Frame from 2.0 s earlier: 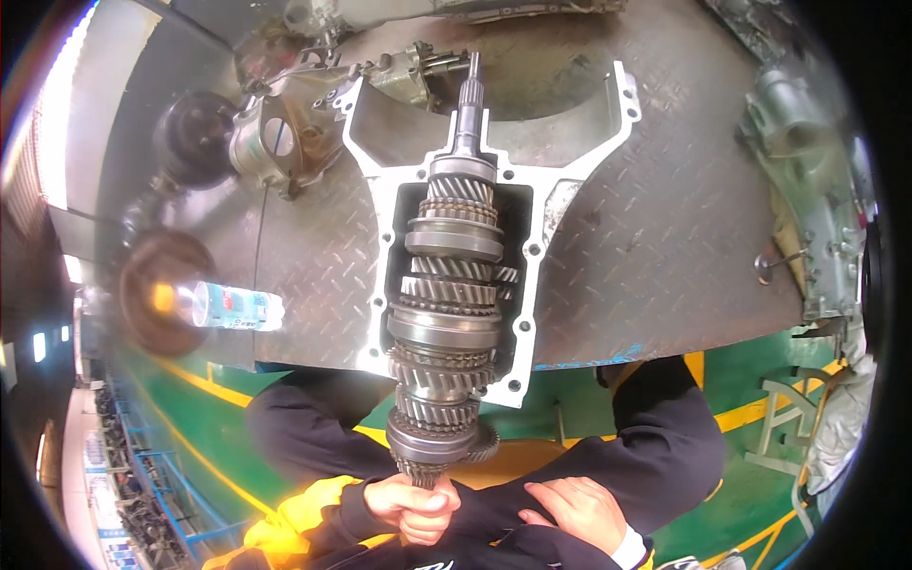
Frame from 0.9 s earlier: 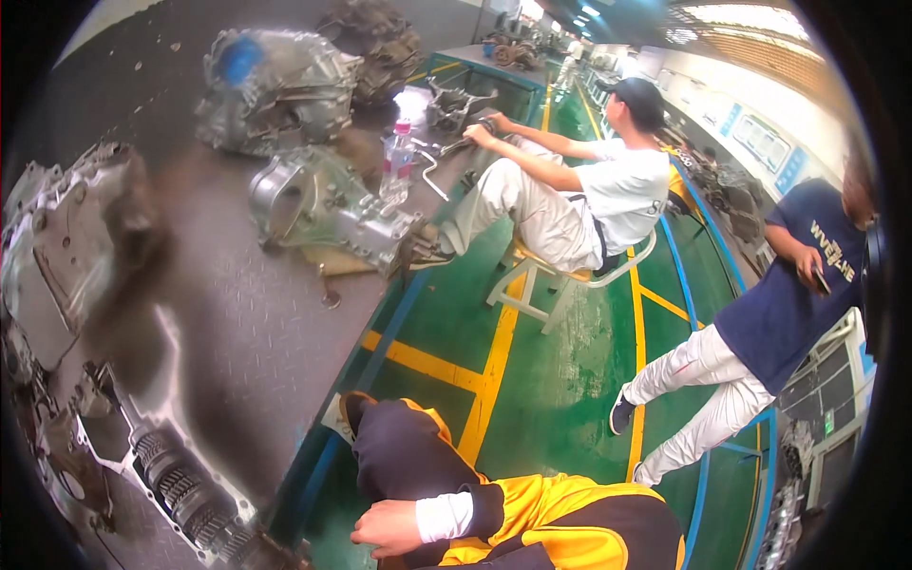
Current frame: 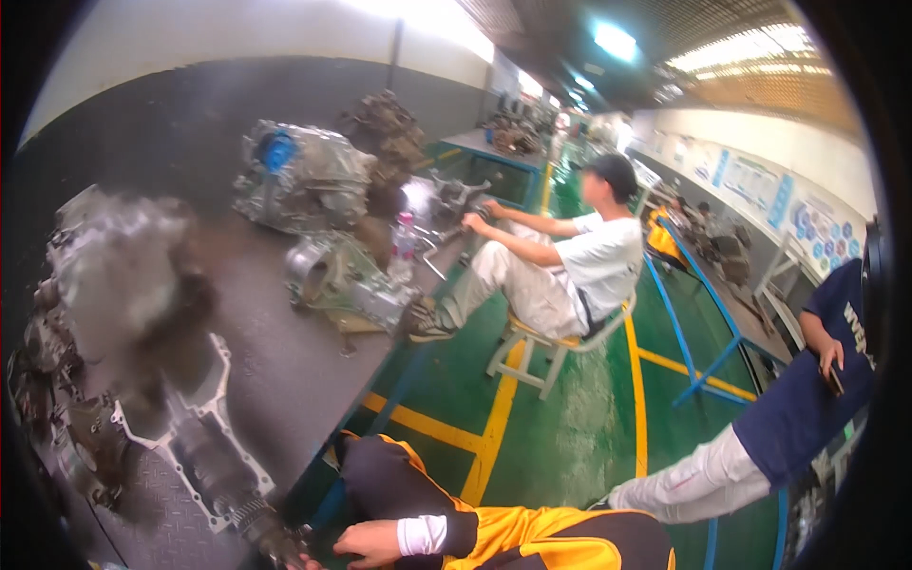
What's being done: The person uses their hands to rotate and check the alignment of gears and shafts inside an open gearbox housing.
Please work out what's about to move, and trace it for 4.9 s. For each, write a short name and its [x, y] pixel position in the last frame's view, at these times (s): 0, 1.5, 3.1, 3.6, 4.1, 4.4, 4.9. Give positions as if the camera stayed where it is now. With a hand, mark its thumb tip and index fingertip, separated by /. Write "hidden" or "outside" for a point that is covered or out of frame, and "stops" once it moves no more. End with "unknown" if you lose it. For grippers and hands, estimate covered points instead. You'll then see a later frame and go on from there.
steel gear shaft assembly: [221, 470] [226, 486] [239, 491] [243, 489] stops
left hand: [291, 565]/[306, 558] outside [291, 568]/[263, 548] [289, 566]/[262, 546] [289, 566]/[263, 546] [288, 566]/[263, 553] [287, 564]/[269, 556]
right hand: [355, 568]/[346, 555] outside [311, 536]/[285, 521] [314, 537]/[286, 520] [314, 536]/[285, 520] [312, 533]/[292, 515] [313, 532]/[304, 517]

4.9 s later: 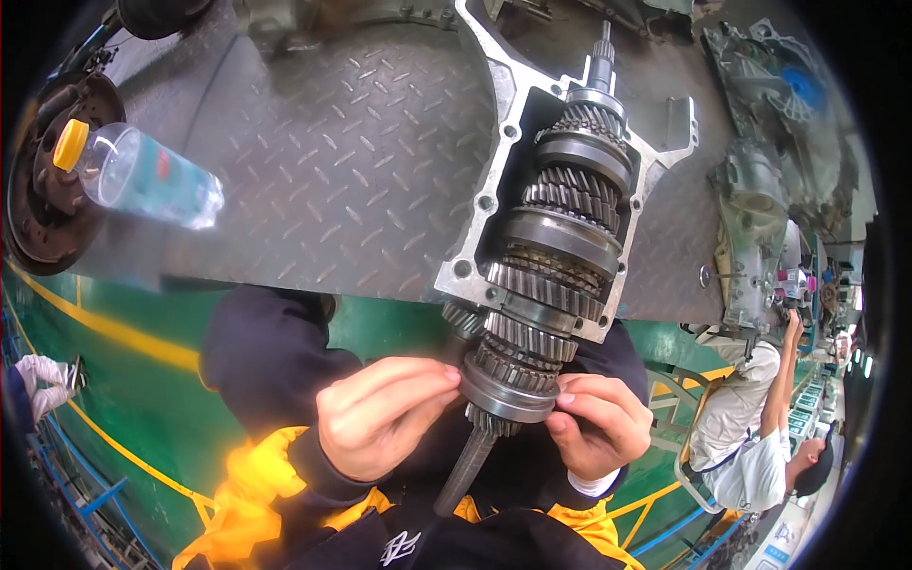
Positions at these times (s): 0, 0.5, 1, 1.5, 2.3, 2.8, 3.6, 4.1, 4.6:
steel gear shaft assembly: [553, 261] [547, 267] [533, 227] [501, 220] [517, 262] [519, 264] [521, 266] [519, 263] [521, 270]
steel synchronizer sleeve ring: [506, 396] [510, 387] [497, 380] [482, 360] [489, 387] [491, 390] [497, 391] [493, 397] [494, 403]
left hand: [450, 391]/[453, 371] [451, 408]/[463, 369] [432, 407]/[427, 342] [449, 406]/[443, 329] [455, 387]/[450, 353] [460, 390]/[453, 355] [507, 424]/[459, 324] [467, 443]/[440, 356] [443, 404]/[451, 362]
right hand: [537, 408]/[563, 396] [542, 398]/[566, 381] [530, 401]/[557, 379] [497, 420]/[507, 415] [452, 491]/[423, 465] [452, 494]/[417, 462] [459, 491]/[409, 468] [500, 443]/[528, 415] [503, 426]/[541, 386]

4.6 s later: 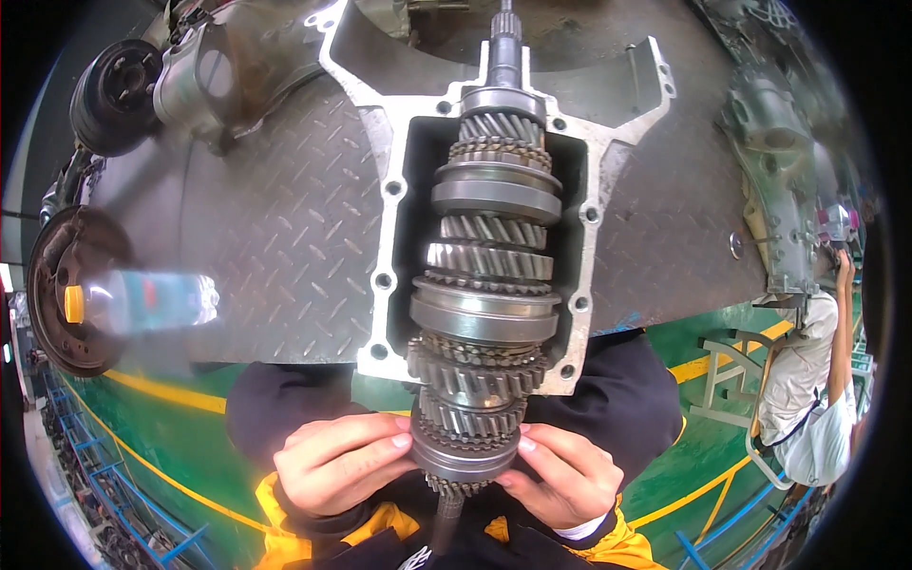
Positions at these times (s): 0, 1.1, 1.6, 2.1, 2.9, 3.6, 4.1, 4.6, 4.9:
steel gear shaft assembly: [482, 313] [505, 309] [508, 297] [512, 299] [507, 311] [452, 257] [475, 267] [506, 255] [538, 243]
steel synchronizer sleeve ring: [465, 456] [470, 448] [476, 433] [480, 435] [475, 450] [449, 429] [470, 436] hidden hidden
left hand: [422, 456]/[408, 425] [434, 441]/[390, 336] [436, 435]/[402, 331] [424, 442]/[406, 341] [433, 448]/[407, 348] [432, 454]/[365, 331] [452, 459]/[391, 345] [462, 468]/[459, 424] [493, 435]/[505, 411]
right hand: [494, 470]/[519, 434] [508, 444]/[581, 356] [501, 452]/[579, 348] [497, 449]/[573, 354] [486, 504]/[487, 446] [458, 466]/[499, 408] [474, 461]/[504, 402] [548, 419]/[576, 361] [573, 412]/[596, 357]

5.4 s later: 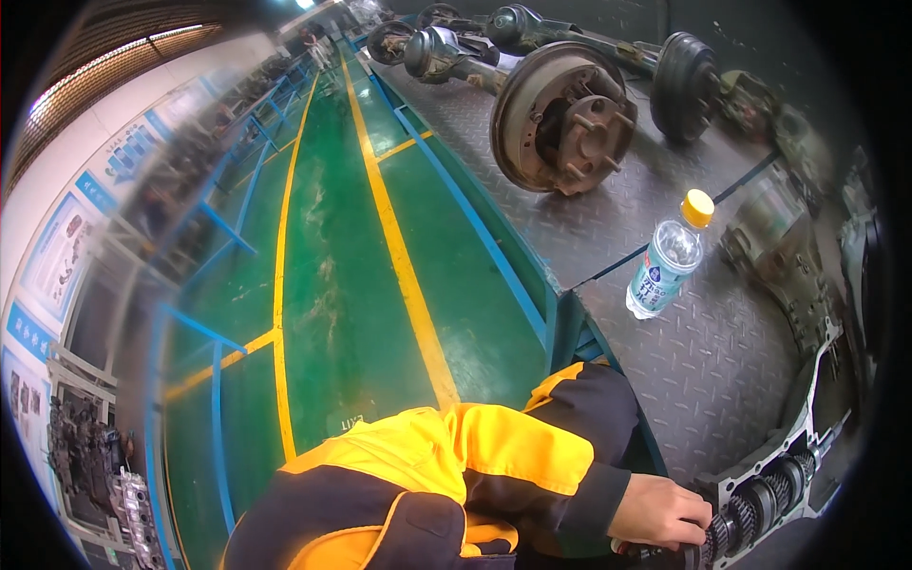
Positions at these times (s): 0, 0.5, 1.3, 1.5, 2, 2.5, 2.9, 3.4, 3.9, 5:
steel gear shaft assembly: [755, 509] [751, 507] [756, 507] [755, 507] [758, 506] [758, 506] [761, 509] [762, 497] [751, 507] [728, 513]
left hand: [675, 547]/[693, 542] [674, 542]/[692, 544] [679, 538]/[700, 537] [683, 538]/[703, 535] [685, 544]/[699, 541] [689, 538]/[701, 536] [693, 538]/[705, 534] [692, 551]/[711, 542] [667, 556]/[692, 543] [636, 536]/[678, 520]
right hand: outside outside outside outside outside outside outside outside/[615, 562] outside outside/[560, 555]

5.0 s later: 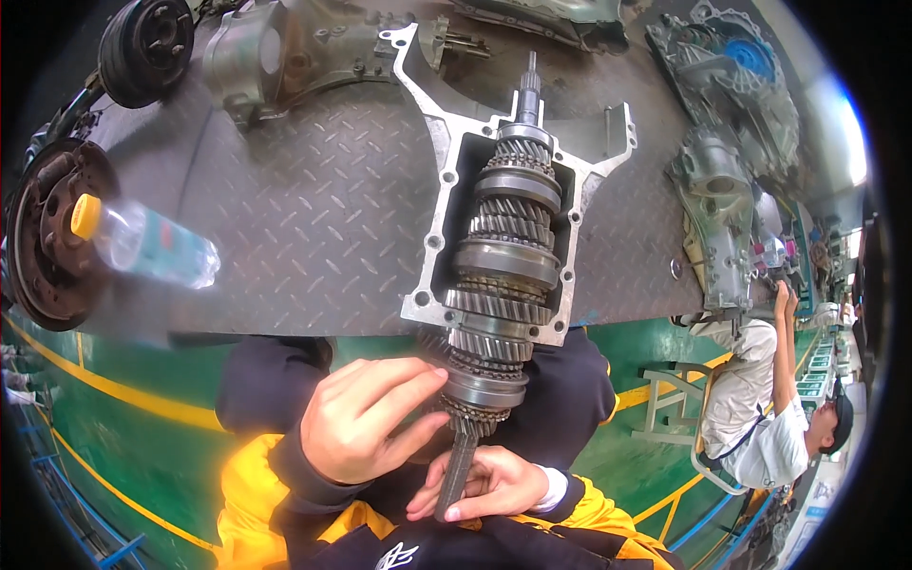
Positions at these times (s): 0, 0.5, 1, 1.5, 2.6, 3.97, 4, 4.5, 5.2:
steel gear shaft assembly: [504, 278] [504, 279] [503, 280] [507, 280] [505, 281] [510, 287] [510, 288] [509, 288] [510, 323]
left hand: [435, 415]/[437, 373] [435, 412]/[437, 373] [437, 422]/[441, 363] [437, 426]/[430, 402] [443, 439]/[435, 417] [447, 424]/[445, 403] [448, 424]/[446, 404] [434, 416]/[416, 392] [434, 405]/[427, 404]
right hand: [454, 515]/[424, 481] [453, 518]/[418, 475] [440, 517]/[452, 479] [493, 438]/[515, 420] [485, 436]/[507, 417] [503, 423]/[523, 411] [504, 422]/[523, 410] [517, 417]/[537, 406] [552, 455]/[537, 402]

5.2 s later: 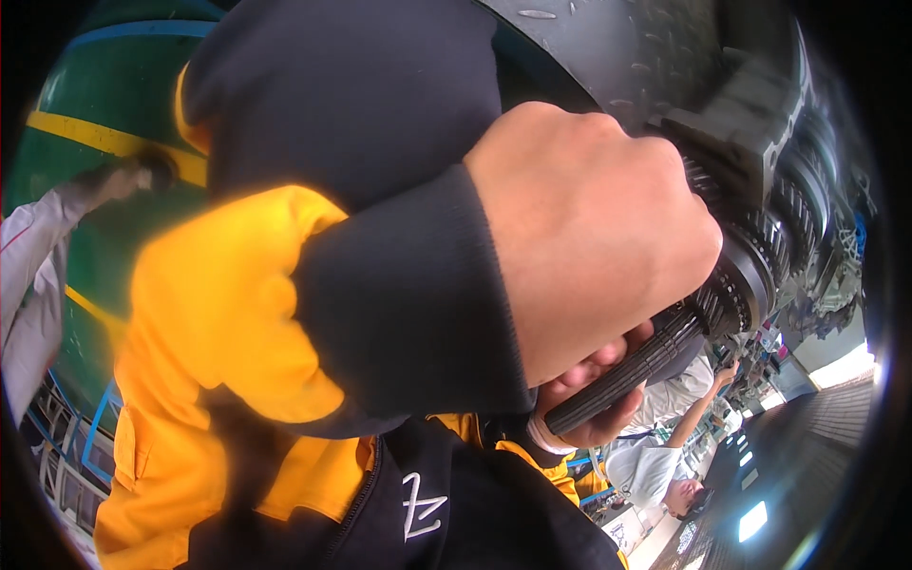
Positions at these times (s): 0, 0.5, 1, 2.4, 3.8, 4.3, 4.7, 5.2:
steel gear shaft assembly: [762, 242] [772, 217] [766, 222] [721, 148] [746, 202] [706, 176] [673, 145] [700, 96]
left hand: [616, 254]/[604, 246] [617, 255]/[606, 233] [599, 277]/[610, 249] [584, 265]/[610, 246] [658, 308]/[620, 324] [619, 337]/[614, 330] [558, 400]/[585, 308] [584, 376]/[565, 263]
right hand: [649, 388]/[650, 314] [619, 419]/[613, 343] [615, 393]/[615, 330] [534, 417]/[506, 350] [540, 368]/[519, 331] [511, 429]/[528, 327] [501, 435]/[480, 351] [512, 404]/[479, 338]

